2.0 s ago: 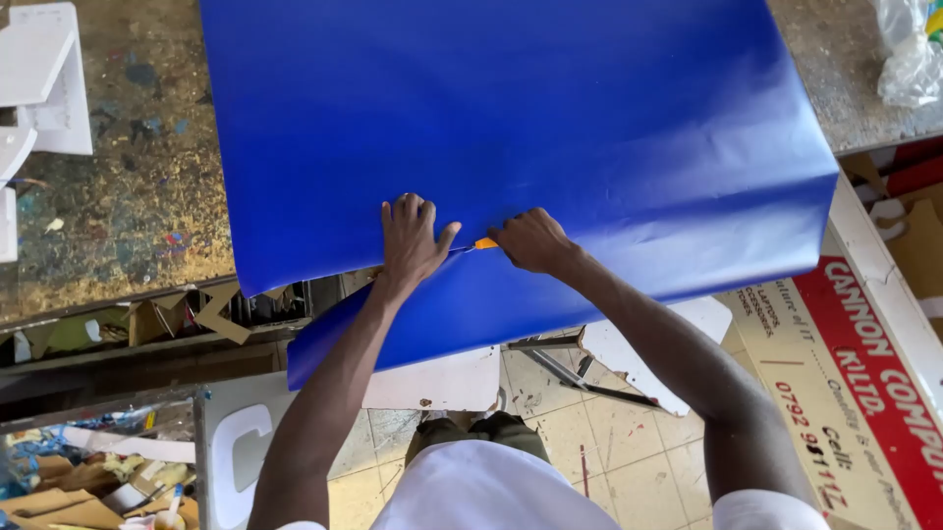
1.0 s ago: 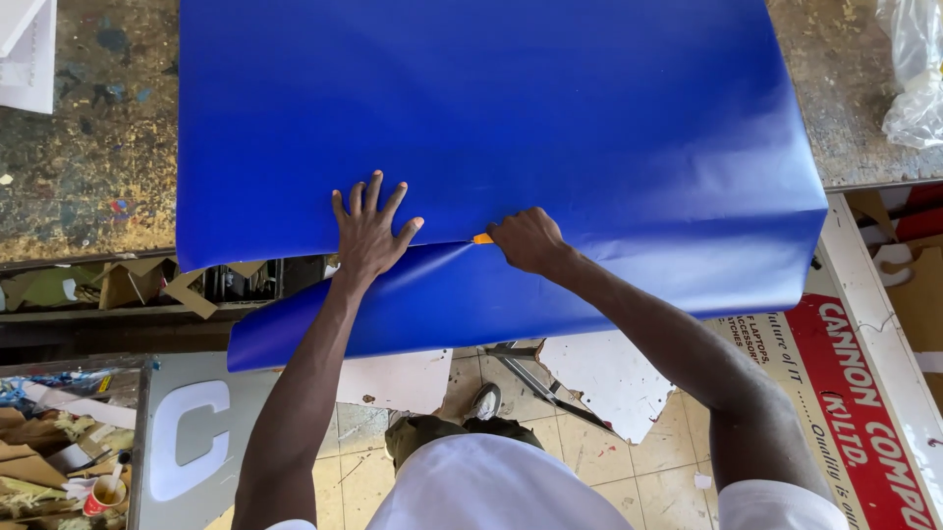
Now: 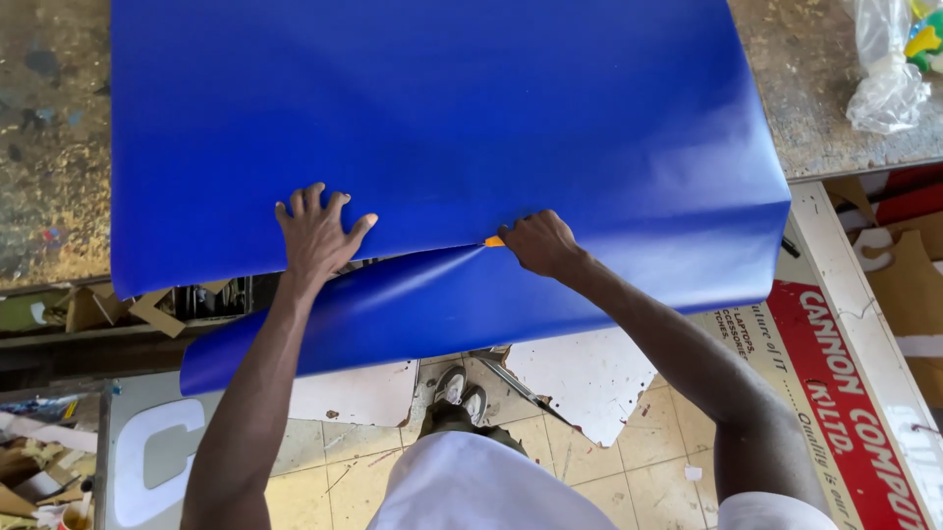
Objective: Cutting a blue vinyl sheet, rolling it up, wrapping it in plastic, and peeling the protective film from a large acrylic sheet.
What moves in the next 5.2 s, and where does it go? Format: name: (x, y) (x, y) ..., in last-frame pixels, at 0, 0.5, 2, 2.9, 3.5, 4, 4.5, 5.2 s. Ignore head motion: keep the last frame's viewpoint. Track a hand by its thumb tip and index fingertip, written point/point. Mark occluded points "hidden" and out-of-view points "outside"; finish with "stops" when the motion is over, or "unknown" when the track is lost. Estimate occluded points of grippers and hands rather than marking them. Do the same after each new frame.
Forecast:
orange utility knife: (497, 241) (498, 246) (574, 222) (619, 221) (661, 207) (658, 211) (673, 211) (769, 195)
left hand: (370, 218)/(343, 199) (503, 207)/(502, 182) (556, 212)/(551, 174) (574, 222)/(577, 204) (589, 196)/(561, 198) (703, 179)/(683, 154) (706, 182)/(689, 156) (705, 185)/(689, 159)
right hand: (521, 240)/(505, 233) (522, 242)/(508, 234) (609, 222)/(596, 218) (655, 222)/(642, 214) (710, 208)/(694, 203) (714, 210)/(700, 204) (729, 207)/(718, 208) (817, 198)/(816, 200)

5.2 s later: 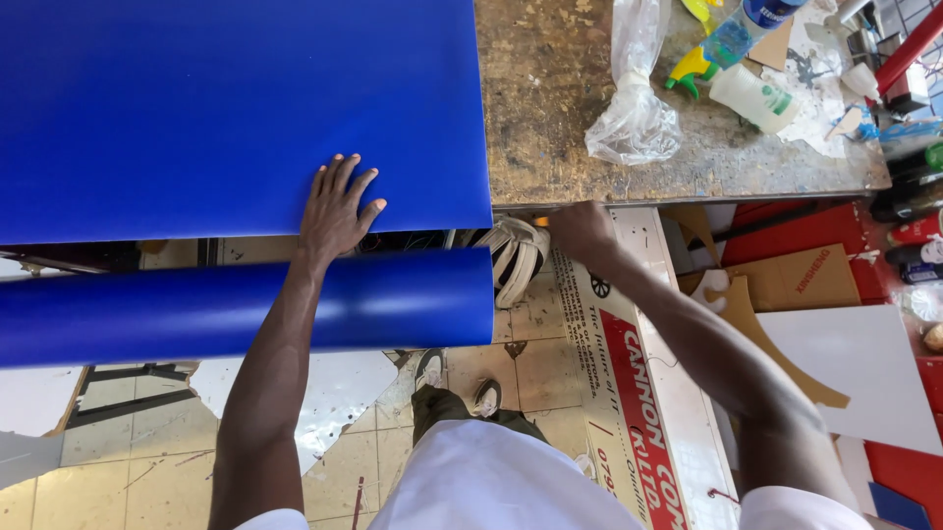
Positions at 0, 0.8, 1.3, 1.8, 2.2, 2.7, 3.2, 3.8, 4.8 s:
orange utility knife: (544, 222) (524, 181) (509, 194) (470, 213) (439, 234) (474, 102) stops
blue vinyl roll: (236, 309) (200, 312) (204, 313) (212, 314) (210, 307) (201, 305) (188, 301) (230, 298) (159, 351)
left hand: (386, 202)/(376, 170) (330, 266)/(297, 247) (322, 287)/(307, 280) (324, 297)/(312, 292) (320, 300)/(311, 296) (326, 311)/(315, 303) (282, 341)/(257, 361) (290, 334)/(261, 358) (103, 462)/(117, 415)
right hand: (561, 231)/(567, 233) (506, 187)/(511, 166) (500, 176)/(488, 194) (468, 216)/(461, 205) (426, 230)/(427, 222) (390, 290)/(382, 274) (378, 353)/(357, 318) (430, 336)/(451, 321) (445, 378)/(433, 380)

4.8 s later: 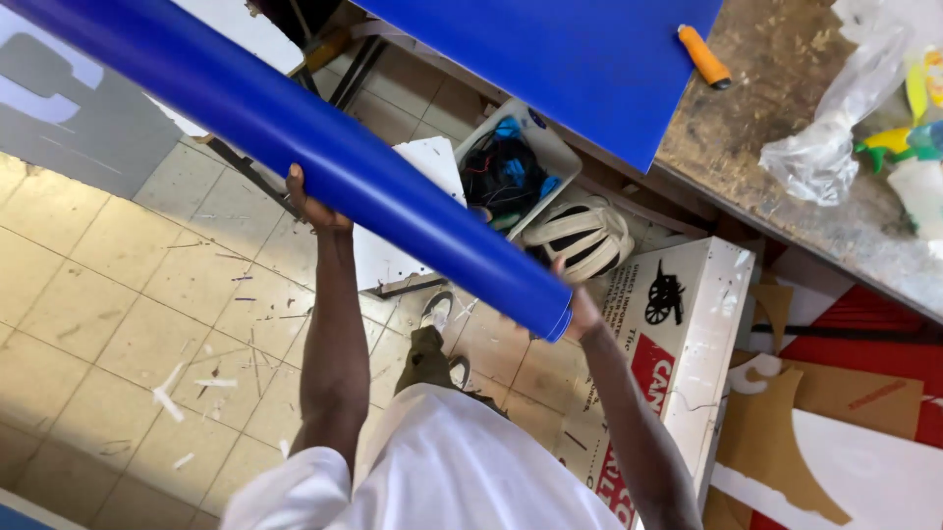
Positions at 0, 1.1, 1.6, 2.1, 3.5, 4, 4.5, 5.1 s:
blue vinyl roll: (287, 135) (165, 303) (123, 288) (138, 269) (115, 262) (98, 261) (126, 266) (143, 281)
left hand: (287, 142)/(303, 122) (160, 280)/(174, 271) (131, 253)/(145, 248) (132, 246)/(140, 238) (130, 244)/(131, 230) (117, 246)/(119, 230) (130, 251)/(138, 241) (159, 258)/(159, 241)
right hand: (554, 255)/(535, 257) (298, 386)/(330, 351) (290, 401)/(308, 366) (340, 376)/(344, 338) (383, 331)/(384, 307) (404, 300)/(403, 299) (378, 337)/(390, 326) (319, 364)/(360, 276)

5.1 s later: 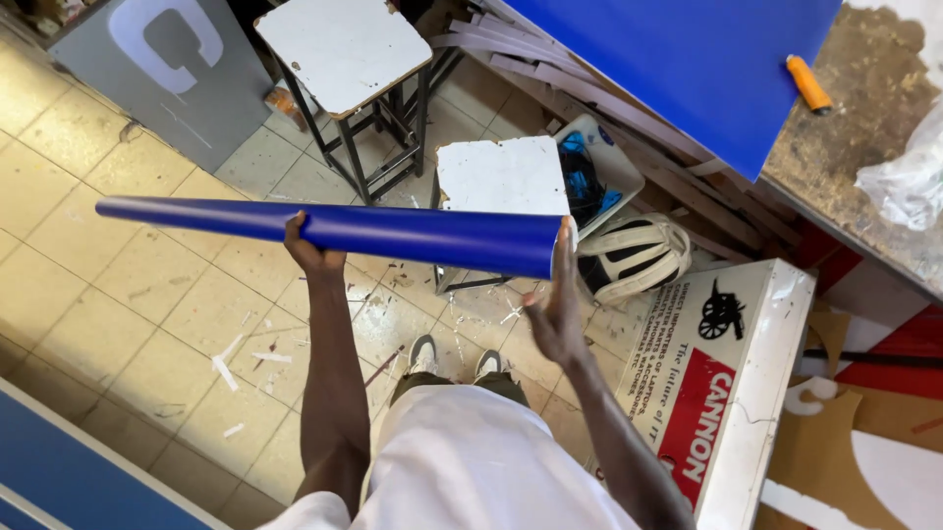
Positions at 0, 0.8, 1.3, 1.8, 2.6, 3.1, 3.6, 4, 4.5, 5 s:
blue vinyl roll: (327, 227) (409, 208) (470, 209) (488, 202) (476, 230) (540, 230) (628, 312) (724, 314) (739, 258) (722, 207)
left hand: (304, 217)/(300, 203) (353, 194)/(349, 199) (366, 192)/(360, 200) (378, 186)/(363, 179) (410, 153)/(394, 156) (567, 286)/(570, 251) (637, 327)/(639, 307) (679, 326)/(674, 309) (700, 290)/(703, 273) (685, 245)/(682, 234)
right hand: (526, 299)/(561, 228) (602, 218)/(613, 193) (564, 200)/(566, 184) (528, 203)/(521, 192) (527, 249)/(506, 240) (505, 310)/(525, 298) (746, 344)/(770, 330) (824, 315)/(887, 286) (808, 233)/(871, 205) (802, 157)/(829, 123)

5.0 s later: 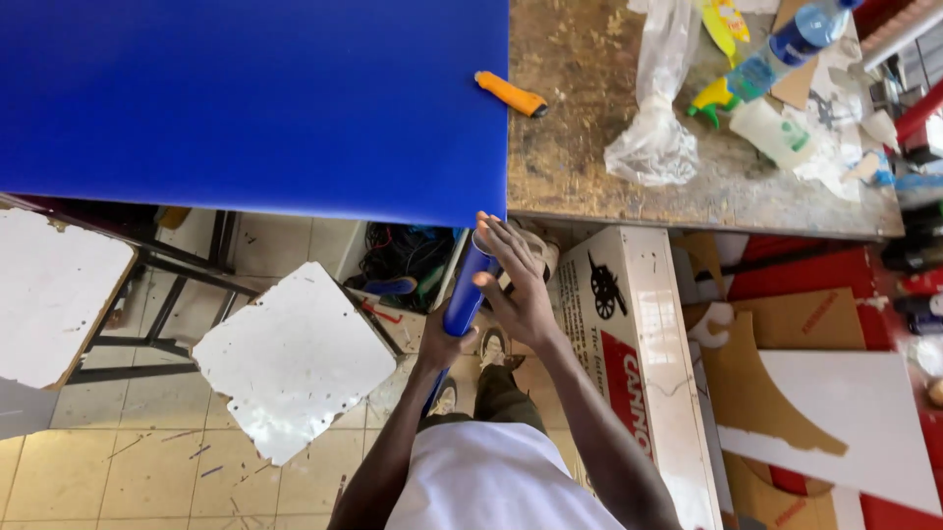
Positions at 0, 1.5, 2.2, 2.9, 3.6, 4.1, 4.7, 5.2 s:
blue vinyl roll: (461, 312) (384, 252) (319, 202) (312, 177) (308, 171) (322, 176) (320, 178) (307, 168)
large blue vinyl sheet: (253, 100) (369, 73) outside outside stops
strip of white masking tape: hidden hidden (466, 159) (456, 162) (284, 150) (246, 96) (251, 82) (257, 66)
left hand: (477, 330)/(468, 320) (409, 244)/(399, 229) (355, 186)/(323, 165) (342, 169)/(317, 160) (325, 155)/(312, 140) (338, 170)/(311, 143) (338, 172)/(321, 153) (333, 151)/(309, 135)
right hand: (471, 272)/(476, 224) (494, 235)/(474, 221) (493, 24)/(488, 40) (451, 165)/(441, 162) (296, 147)/(283, 148) (261, 99)/(258, 101) (270, 89)/(243, 1) (263, 87)/(296, 11)

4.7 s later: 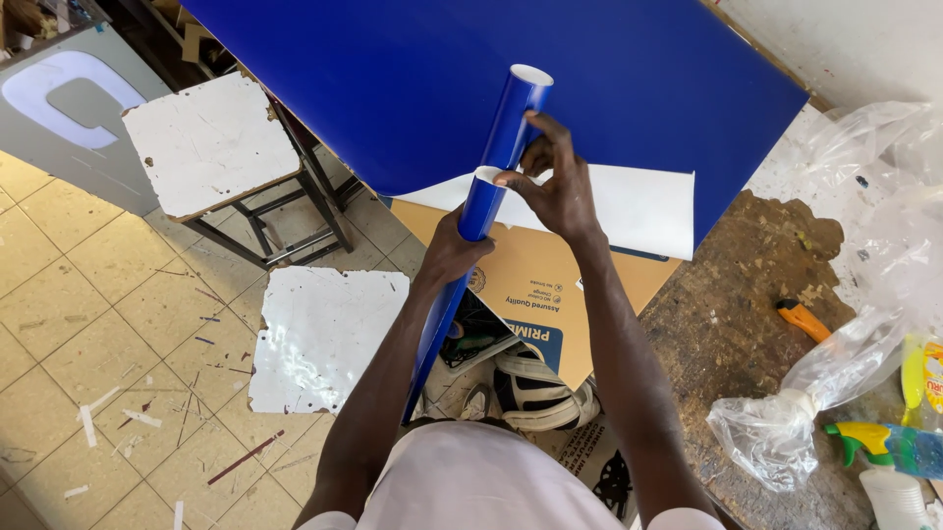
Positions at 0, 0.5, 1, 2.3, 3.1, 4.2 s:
strip of white masking tape: (489, 175) (502, 166) (500, 168) (475, 159) (476, 156) (483, 153)
small piece of white masking tape: hidden hidden hidden (520, 213) (522, 218) (516, 246)
left hand: (487, 250)/(487, 226) (498, 240)/(490, 211) (493, 244)/(488, 197) (480, 236)/(473, 219) (478, 235)/(472, 220) (486, 238)/(483, 216)
right hand: (496, 178)/(532, 115) (491, 172)/(563, 144) (514, 211)/(560, 184) (511, 213)/(526, 210) (519, 219)/(523, 219) (528, 247)/(521, 252)

